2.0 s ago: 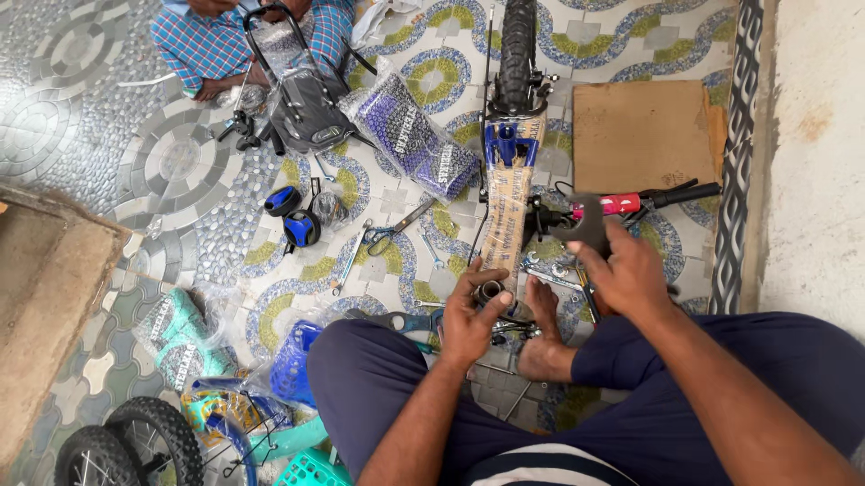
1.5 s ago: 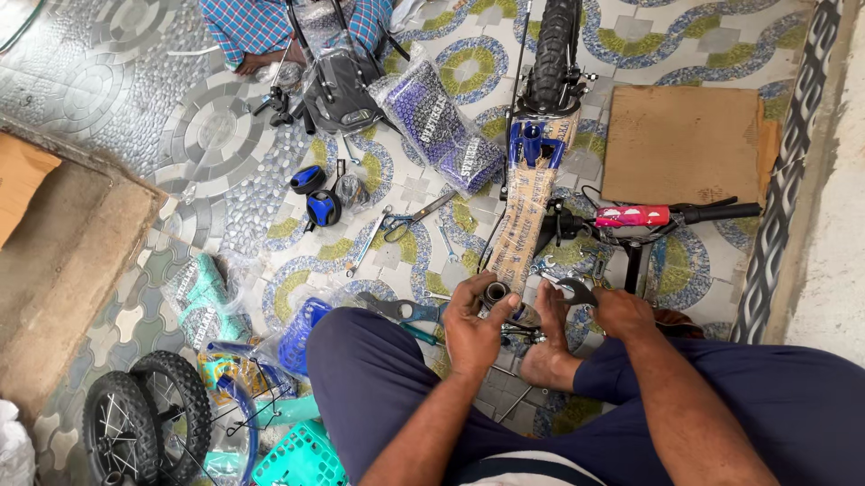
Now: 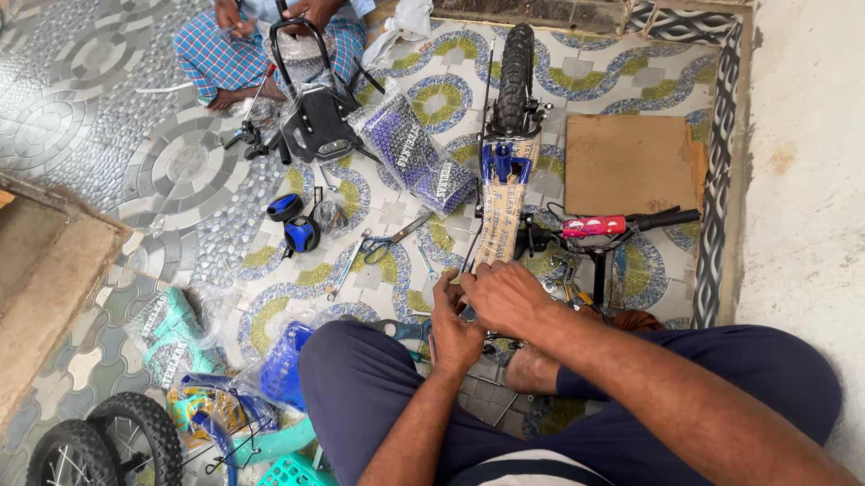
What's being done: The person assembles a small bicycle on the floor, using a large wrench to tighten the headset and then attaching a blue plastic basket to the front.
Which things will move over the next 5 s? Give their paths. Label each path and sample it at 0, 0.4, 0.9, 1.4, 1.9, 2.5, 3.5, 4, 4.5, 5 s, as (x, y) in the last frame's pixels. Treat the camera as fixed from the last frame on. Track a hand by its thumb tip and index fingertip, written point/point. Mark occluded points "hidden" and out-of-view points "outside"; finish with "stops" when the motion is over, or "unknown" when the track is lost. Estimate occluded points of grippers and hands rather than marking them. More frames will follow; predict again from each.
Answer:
right hand: (470, 306)/(481, 284) (470, 314)/(480, 289) (483, 310)/(469, 289) (475, 309)/(471, 289) (478, 310)/(478, 286) (481, 314)/(472, 291) (482, 313)/(461, 296) (478, 308)/(469, 283) (481, 312)/(463, 295) (478, 308)/(472, 287)

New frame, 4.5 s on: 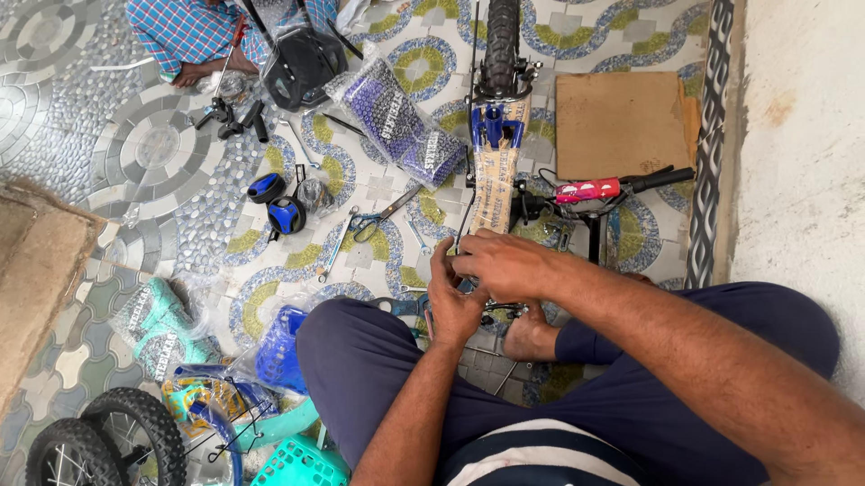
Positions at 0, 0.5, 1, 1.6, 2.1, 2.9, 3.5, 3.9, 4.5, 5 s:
black headset lock nut: (462, 270) (464, 270) (505, 205) (500, 201) (497, 199) (492, 212) (488, 210) (503, 259) (508, 258) (494, 253)
blue plastic basket in clear wrap: (281, 350) (281, 350) (281, 350) (281, 350) (306, 362) (440, 366) (475, 336) (479, 336) (470, 341) (487, 349)
left hand: (492, 280)/(450, 235) (494, 282)/(454, 237) (510, 260)/(495, 257) (481, 294)/(453, 266) (324, 329)/(278, 327) (361, 340)/(349, 300) (402, 344)/(393, 306) (407, 350)/(395, 307) (447, 308)/(464, 275) (464, 306)/(468, 306)
right hand: (481, 286)/(461, 270) (477, 283)/(470, 261) (497, 223)/(491, 203) (507, 206)/(504, 192) (497, 203)/(495, 191) (486, 223)/(482, 216) (477, 219)/(474, 211) (487, 265)/(483, 255) (496, 277)/(488, 256) (498, 270)/(478, 241)

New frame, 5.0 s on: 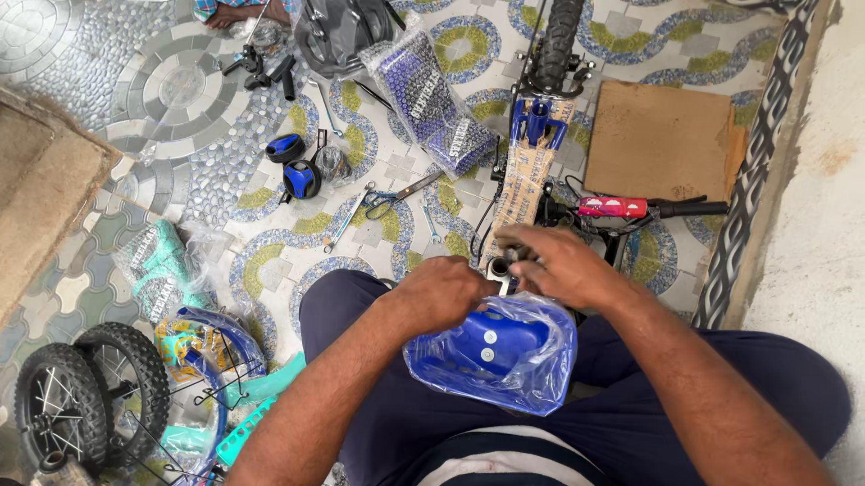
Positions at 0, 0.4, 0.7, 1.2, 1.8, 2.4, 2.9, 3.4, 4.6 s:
black headset lock nut: (514, 252) (504, 262) (496, 271) (495, 270) (496, 274) (496, 271) (494, 274) hidden (497, 272)
left hand: (474, 300)/(477, 300) (475, 301)/(479, 303) (480, 305)/(485, 303) (480, 304)/(482, 303) (484, 311)/(491, 300) (484, 309)/(490, 302) (486, 309)/(494, 303) (484, 310)/(494, 301) (486, 313)/(487, 303)
right hand: (515, 270)/(499, 237) (511, 291)/(490, 266) (504, 285)/(503, 267) (504, 285)/(509, 266) (506, 292)/(493, 270) (504, 280)/(513, 267) (502, 291)/(504, 269) (499, 296)/(491, 276) (503, 290)/(490, 257)

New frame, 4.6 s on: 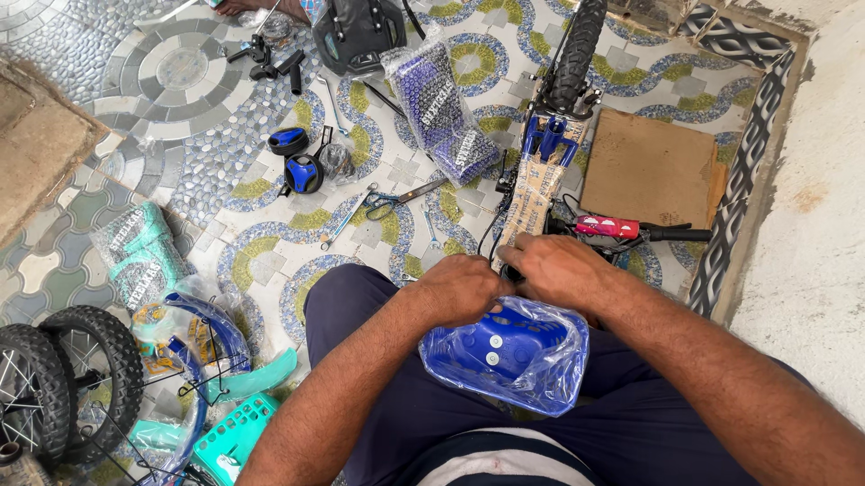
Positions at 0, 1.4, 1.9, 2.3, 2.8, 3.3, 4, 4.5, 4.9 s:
right hand: (518, 291)/(506, 258) (519, 288)/(521, 270) (514, 283)/(517, 257) (506, 278)/(532, 265) (518, 283)/(530, 260) (520, 283)/(516, 251) (514, 282)/(515, 268) (521, 285)/(499, 251) (517, 282)/(517, 268)

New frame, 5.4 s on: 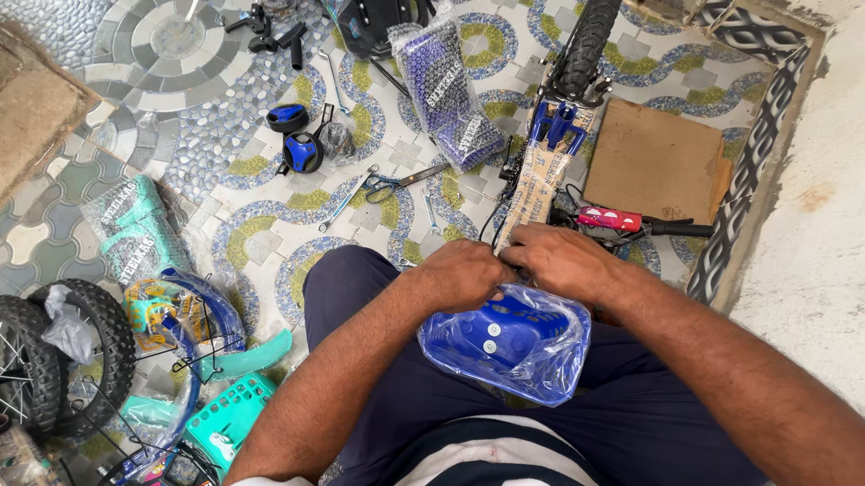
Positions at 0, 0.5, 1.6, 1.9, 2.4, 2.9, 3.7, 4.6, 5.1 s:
right hand: (522, 280)/(509, 262) (521, 280)/(503, 254) (523, 276)/(514, 249) (521, 270)/(533, 240) (520, 275)/(513, 254) (517, 271)/(520, 257) (522, 277)/(512, 254) (517, 270)/(529, 254) (521, 280)/(512, 244)

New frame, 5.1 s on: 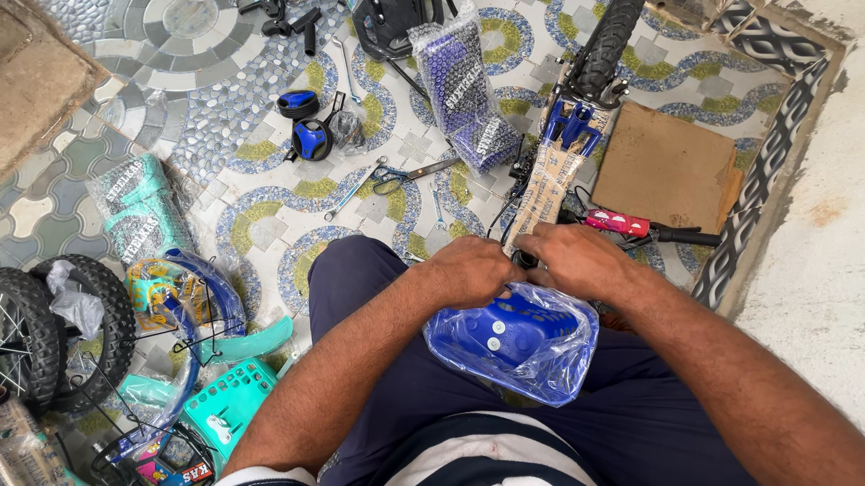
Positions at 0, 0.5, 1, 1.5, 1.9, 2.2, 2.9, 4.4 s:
right hand: (530, 279)/(522, 243) (526, 270)/(527, 254) (526, 277)/(529, 255) (529, 276)/(525, 245) (533, 288)/(519, 258) (532, 276)/(543, 249) stops

